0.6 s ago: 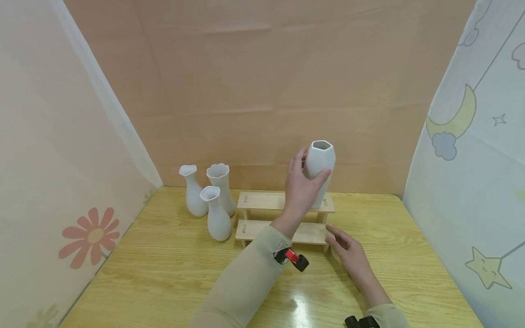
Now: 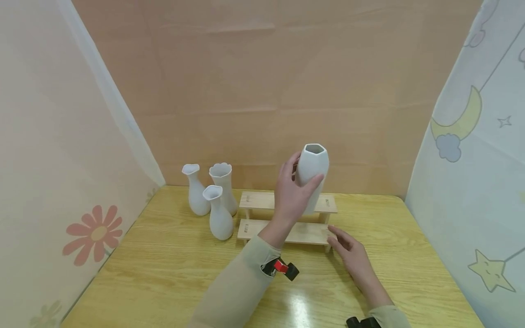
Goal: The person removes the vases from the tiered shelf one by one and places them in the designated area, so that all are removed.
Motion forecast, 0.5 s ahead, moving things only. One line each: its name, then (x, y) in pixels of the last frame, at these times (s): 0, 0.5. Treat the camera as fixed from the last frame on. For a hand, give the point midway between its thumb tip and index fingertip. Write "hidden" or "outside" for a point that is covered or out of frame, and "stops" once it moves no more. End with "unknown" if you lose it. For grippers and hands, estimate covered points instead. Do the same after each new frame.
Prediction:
white faceted vase with pentagonal mouth: (311, 178) (298, 187)
left hand: (318, 163) (303, 174)

